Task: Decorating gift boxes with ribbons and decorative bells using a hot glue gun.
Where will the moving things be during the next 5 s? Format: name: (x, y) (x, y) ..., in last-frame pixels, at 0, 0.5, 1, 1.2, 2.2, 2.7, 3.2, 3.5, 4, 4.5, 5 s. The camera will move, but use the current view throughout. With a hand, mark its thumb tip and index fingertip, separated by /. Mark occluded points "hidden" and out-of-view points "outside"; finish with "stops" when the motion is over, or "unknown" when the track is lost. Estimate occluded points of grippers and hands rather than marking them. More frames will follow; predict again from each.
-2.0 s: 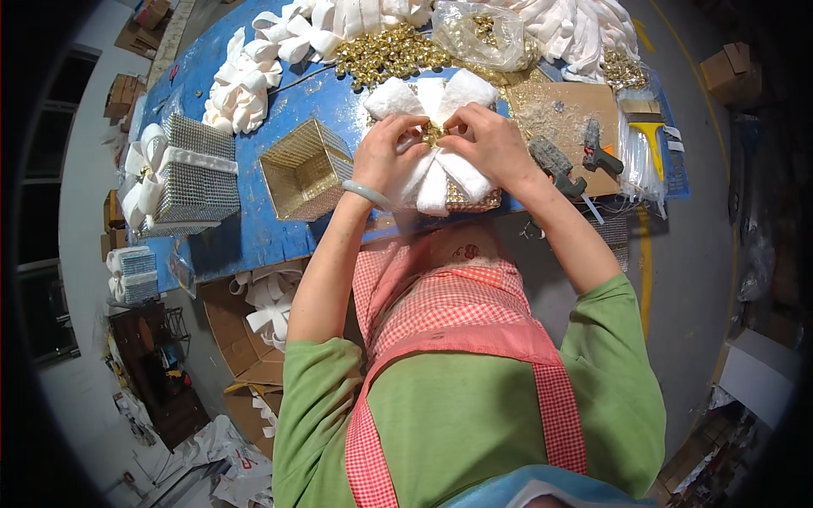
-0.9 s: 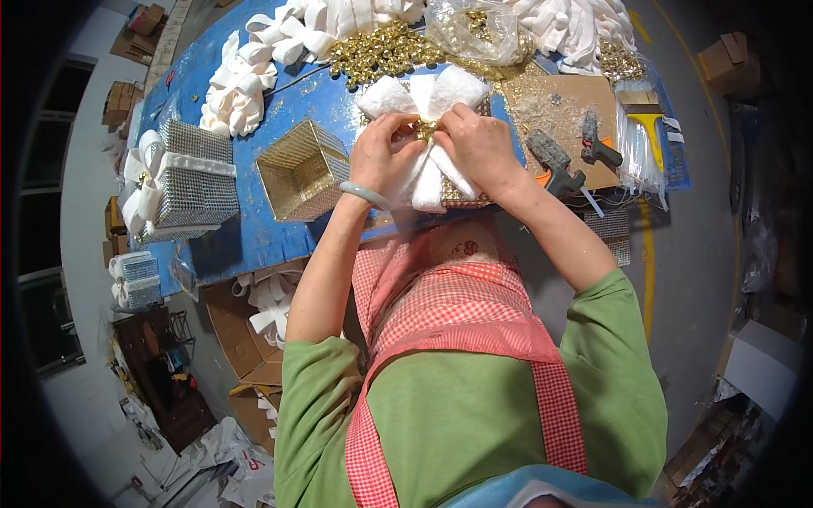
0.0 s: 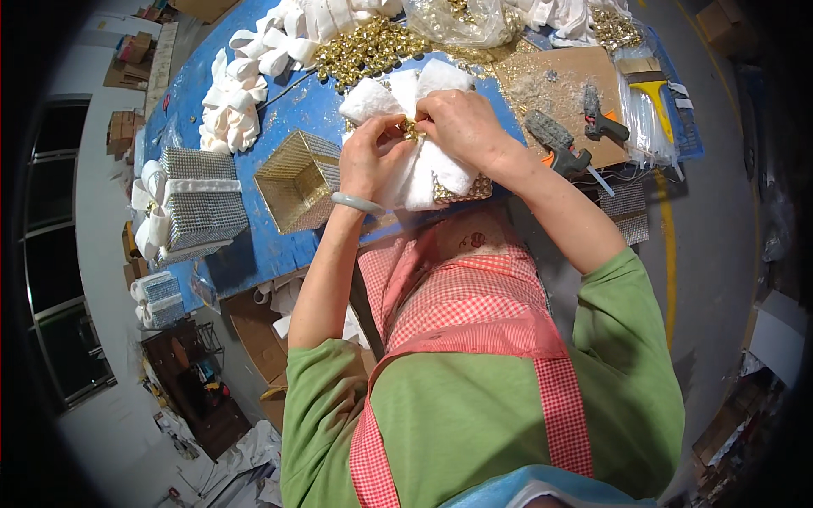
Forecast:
gold gift box with white bow and bells: (415, 137) (415, 137) (415, 137) (415, 137) (415, 137) (415, 137) (415, 137) (415, 137) (415, 137) (420, 134) (433, 133)
left hand: (411, 142)/(402, 120) (410, 139)/(398, 119) (419, 135)/(398, 126) (412, 136)/(396, 126) (419, 140)/(402, 124) (420, 137)/(400, 126) (413, 143)/(397, 116) (407, 140)/(399, 117) (372, 140)/(367, 127) (337, 122)/(351, 108) (355, 107)/(366, 87)
right hand: (427, 127)/(430, 120) (445, 116)/(442, 112) (444, 132)/(439, 117) (449, 135)/(443, 118) (452, 129)/(450, 120) (456, 120)/(451, 112) (465, 115)/(465, 104) (451, 117)/(449, 107) (492, 104)/(487, 102) (483, 162)/(491, 138) (487, 171)/(495, 145)

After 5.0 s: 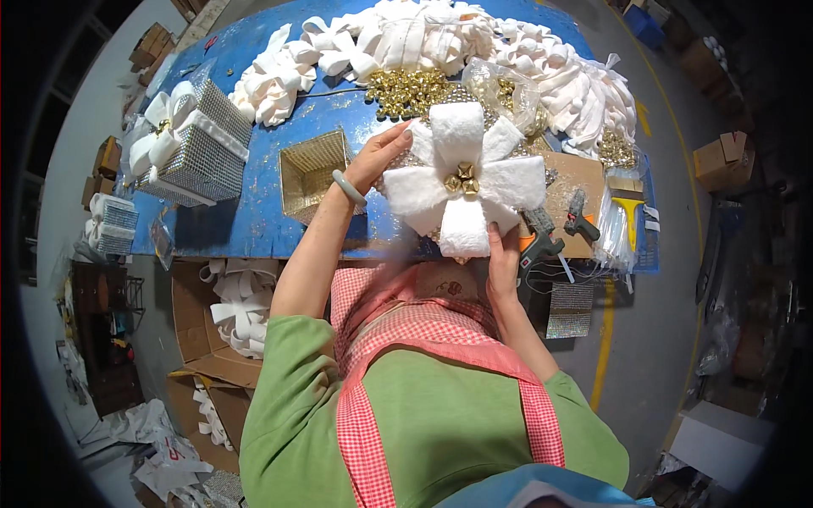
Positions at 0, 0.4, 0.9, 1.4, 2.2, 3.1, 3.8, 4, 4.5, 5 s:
gold gift box with white bow and bells: (462, 183) (474, 170) (314, 86) (190, 245) (182, 225) stops
left hand: (415, 135)/(425, 124) (418, 126)/(425, 118) (223, 104)/(233, 85) (145, 248)/(157, 242) (161, 267)/(160, 265) (151, 252)/(150, 251) (194, 282)/(199, 281) (180, 269)/(183, 268) (170, 243)/(158, 256) (164, 268)/(162, 273)
right hand: (494, 226)/(502, 210) (515, 217)/(510, 203) (417, 94)/(409, 80) (204, 218)/(211, 218) (267, 242)/(266, 244) (393, 256)/(390, 258) (296, 275)/(298, 269) (287, 268)/(286, 262) (284, 258)/(275, 255) (286, 260)/(277, 258)

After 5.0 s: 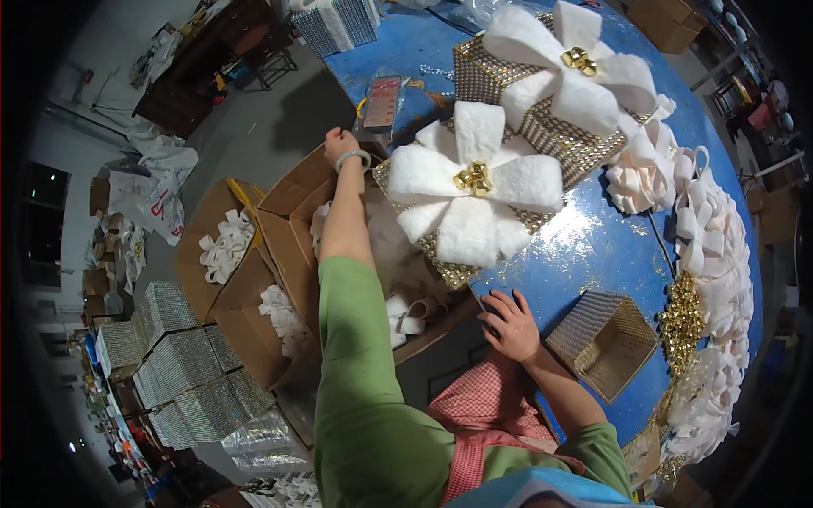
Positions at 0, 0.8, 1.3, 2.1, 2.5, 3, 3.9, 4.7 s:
left hand: (347, 128)/(338, 127) (341, 124)/(335, 123) (351, 112)/(343, 112) (366, 106)/(350, 102) (368, 106)/(351, 102) (370, 107)/(354, 104) (395, 120)/(369, 81) (383, 103)/(359, 91)

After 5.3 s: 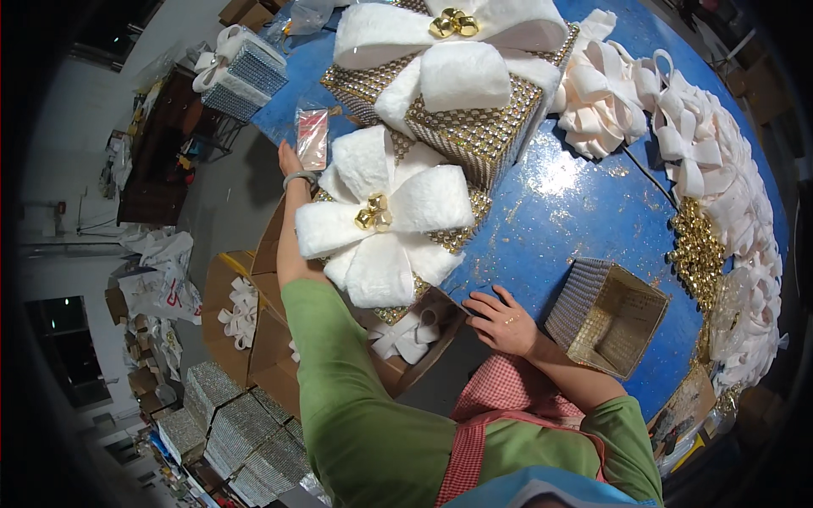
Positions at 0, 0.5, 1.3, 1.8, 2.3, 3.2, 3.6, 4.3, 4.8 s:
small open gold box: (607, 317) (607, 317) (607, 317) (607, 317) (607, 317) (607, 317) (607, 317) (607, 317) (652, 350)
left hand: (289, 142)/(286, 138) (289, 147)/(289, 139) (317, 161)/(296, 145) (305, 147)/(295, 143) (309, 139)/(293, 143) (301, 142)/(306, 149) (283, 186)/(283, 180) (505, 354)/(509, 353) (634, 384)/(636, 379)
right hand: (489, 336)/(480, 324) (489, 336)/(479, 323) (489, 336)/(479, 323) (489, 335)/(479, 323) (490, 336)/(480, 324) (489, 336)/(479, 324) (490, 330)/(482, 320) (566, 410)/(561, 406) (618, 451)/(616, 445)

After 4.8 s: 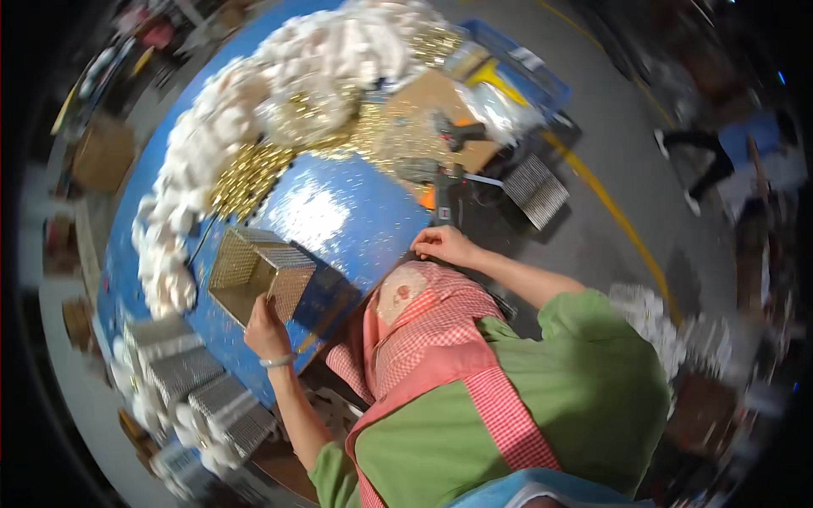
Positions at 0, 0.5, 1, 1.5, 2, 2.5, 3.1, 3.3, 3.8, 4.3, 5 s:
small open gold box: (260, 276) (317, 243) (314, 251) stops
bunch of white ribbon strips: hidden hidden hidden hidden hidden (383, 5) (383, 5) outside outside outside (492, 119)
left hand: (277, 298)/(275, 296) (329, 283)/(325, 274) (326, 361)/(311, 335) (333, 335)/(328, 310) (346, 328)/(345, 301) (361, 379)/(356, 372) (355, 396)/(356, 393) (353, 395)/(355, 392) (343, 390)/(343, 385) (369, 334)/(370, 332) (465, 153)/(475, 148)
right hand: (423, 251)/(420, 251) (461, 190)/(464, 200) (398, 66)/(408, 66) (406, 65)/(408, 66) (416, 61)/(416, 68) (415, 4)/(418, 3) outside outside outside outside (512, 45)/(515, 74)

